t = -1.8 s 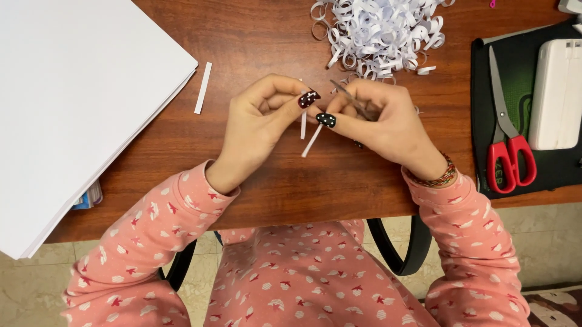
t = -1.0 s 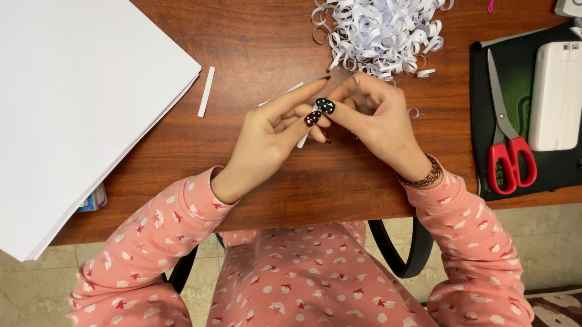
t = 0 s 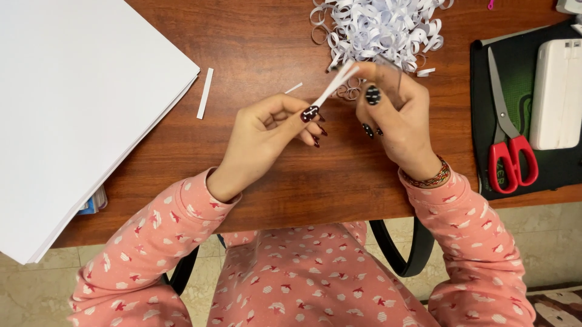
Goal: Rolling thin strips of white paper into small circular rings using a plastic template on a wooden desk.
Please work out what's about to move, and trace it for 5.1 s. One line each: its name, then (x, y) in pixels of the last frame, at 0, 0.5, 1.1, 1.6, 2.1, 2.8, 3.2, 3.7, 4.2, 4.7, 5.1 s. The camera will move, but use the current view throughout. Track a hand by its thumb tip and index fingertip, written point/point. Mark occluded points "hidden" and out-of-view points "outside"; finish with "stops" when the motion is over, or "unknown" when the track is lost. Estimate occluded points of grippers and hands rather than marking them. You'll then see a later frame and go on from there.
clear plastic template: (389, 77) (331, 103) (319, 114) (321, 114) (358, 73) (345, 91) (346, 78) (469, 52) (468, 53) (430, 73) (407, 82)
pair of white paper strips: (335, 84) (317, 102) (320, 119) (308, 99) (323, 112) (308, 95) (327, 92) (372, 74) hidden hidden hidden
white paper strip: (205, 94) (205, 94) (205, 94) (205, 94) (205, 94) (205, 94) (205, 94) (205, 94) (205, 94) (206, 108) (232, 198)
left hand: (306, 119)/(314, 116) (303, 122)/(310, 116) (301, 120)/(308, 117) (298, 113)/(304, 111) (305, 127)/(310, 123) (296, 114)/(303, 113) (309, 129)/(313, 127) (353, 84)/(355, 84) (332, 120)/(351, 82) (217, 175)/(189, 128) (225, 243)/(216, 209)
right hand: (365, 87)/(354, 79) (341, 115)/(316, 88) (331, 127)/(309, 92) (342, 121)/(321, 79) (365, 79)/(347, 45) (358, 92)/(336, 58) (347, 96)/(330, 64) (482, 61)/(464, 26) (481, 71)/(457, 28) (444, 98)/(415, 41) (425, 102)/(396, 53)

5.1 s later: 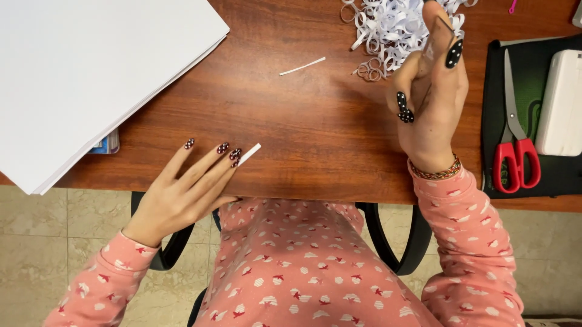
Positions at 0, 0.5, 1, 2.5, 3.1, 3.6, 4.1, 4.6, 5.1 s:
clear plastic template: (440, 38) (352, 100) (380, 57) (356, 65) (390, 38) (361, 59) (351, 69) (344, 80) (343, 81)
white paper strip: (244, 158) (259, 134) (354, 58) (343, 73) (344, 96) (344, 69) (343, 76) (337, 79) (335, 79)
left hand: (233, 197)/(231, 160) (238, 143)/(237, 141) (338, 65)/(335, 65) (325, 71)/(329, 69) (329, 82)/(333, 82) (329, 78)/(332, 78) (329, 77)/(333, 77) (325, 74)/(331, 74) (324, 73)/(329, 75)
right hand: (457, 55)/(431, 12) (376, 94)/(341, 68) (395, 61)/(360, 36) (368, 73)/(341, 48) (388, 48)/(378, 19) (366, 68)/(352, 39) (358, 82)/(343, 51) (355, 81)/(343, 51) (354, 88)/(339, 52)

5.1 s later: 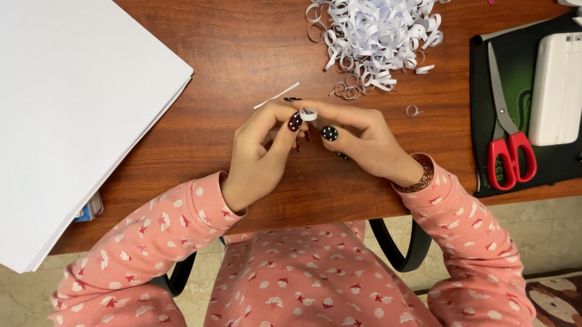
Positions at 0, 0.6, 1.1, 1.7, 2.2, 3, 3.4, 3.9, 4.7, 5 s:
clear plastic template: (315, 125) (325, 109) (320, 122) (327, 107) (351, 113) (411, 64) (393, 93) (406, 98) (366, 136) (342, 139)
white paper strip: (308, 114) (313, 107) (310, 112) (315, 107) (318, 125) hidden hidden hidden hidden hidden
thin white paper strip: (276, 95) (276, 95) (276, 95) (276, 95) (276, 95) (285, 92) (285, 169) (288, 225) (298, 206) (322, 122)
left hand: (294, 120)/(300, 121) (297, 123)/(301, 124) (296, 121)/(302, 122) (299, 124)/(304, 126) (303, 127)/(311, 131) (299, 139)/(282, 97) (304, 230)/(286, 173) (292, 243)/(290, 232) (286, 222)/(289, 217) (309, 139)/(311, 118)
right hand: (326, 133)/(307, 94) (335, 117)/(318, 86) (329, 132)/(305, 97) (331, 124)/(309, 94) (329, 132)/(323, 108) (398, 62)/(417, 17) (385, 88)/(389, 49) (388, 94)/(390, 70) (367, 132)/(343, 98) (365, 147)/(311, 116)

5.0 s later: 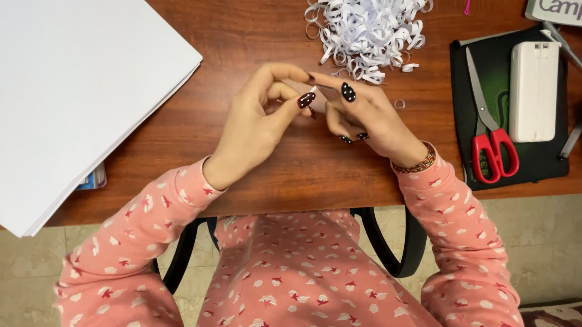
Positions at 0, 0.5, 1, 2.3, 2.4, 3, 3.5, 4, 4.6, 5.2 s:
clear plastic template: (330, 94) (336, 75) (344, 65) (314, 86) (320, 83) (319, 85) (353, 47) (338, 64) (319, 86) (350, 49)
thin white paper strip: (314, 90) (314, 79) (319, 75) (305, 84) (309, 82) (310, 82) (312, 86) (326, 63) (309, 85) (303, 85)
left hand: (302, 101)/(304, 81) (293, 88)/(300, 54) (294, 92)/(299, 90) (296, 92)/(302, 89) (298, 94)/(303, 93) (294, 92)/(300, 89) (299, 98)/(303, 98) (298, 103)/(302, 103) (293, 93)/(302, 90) (289, 87)/(298, 88)
right hand: (349, 95)/(304, 79) (345, 71)/(310, 70) (357, 59)/(321, 57) (326, 88)/(301, 77) (328, 83)/(305, 72) (327, 87)/(304, 72) (360, 49)/(336, 36) (338, 72)/(316, 60) (325, 83)/(296, 76) (364, 46)/(335, 34)

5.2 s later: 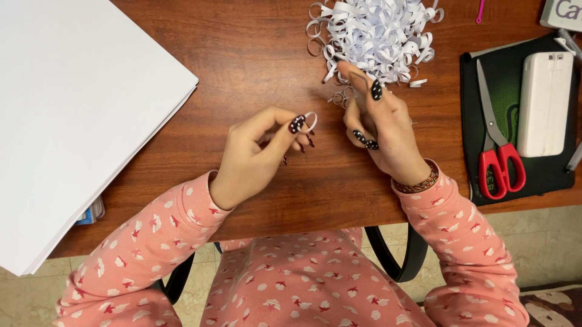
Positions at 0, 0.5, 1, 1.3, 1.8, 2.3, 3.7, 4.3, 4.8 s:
clear plastic template: (359, 84) (319, 126) (331, 113) (342, 99) (454, 75) (546, 118) (542, 138) (512, 112) (491, 84)
thin white paper strip: (308, 122) (307, 121) (305, 111) (321, 106) (325, 106) hidden hidden hidden hidden
left hand: (295, 126)/(304, 126) (298, 127)/(307, 127) (293, 122)/(302, 125) (300, 135)/(308, 136) (307, 114)/(314, 112) (385, 68)/(367, 48) (431, 63)/(443, 22) (301, 136)/(314, 80) (149, 139)/(122, 106)
right hand: (375, 86)/(343, 64) (335, 133)/(304, 107) (345, 120)/(320, 85) (345, 110)/(321, 87) (463, 85)/(428, 41) (559, 133)/(531, 87) (508, 139)/(490, 105) (495, 115)/(511, 102) (508, 105)/(504, 87)

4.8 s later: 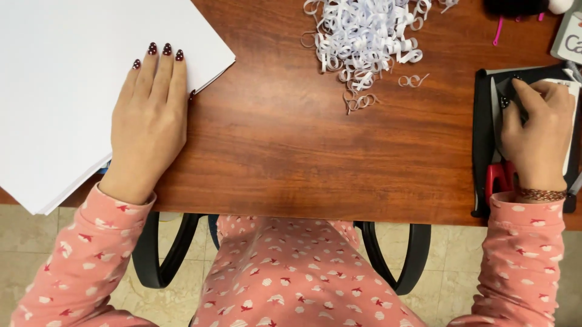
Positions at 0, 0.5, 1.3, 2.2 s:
clear plastic template: (506, 91) (506, 91) (505, 88) (526, 110)
white paper sheet: (96, 80) (96, 80) (68, 69) (197, 117)
left hand: (187, 93)/(172, 55) (184, 98)/(162, 48) (120, 88)/(122, 81) (282, 186)/(279, 168)
right hand: (519, 115)/(516, 97) (517, 109)/(515, 90) (516, 107)/(514, 87) (300, 105)/(285, 90)

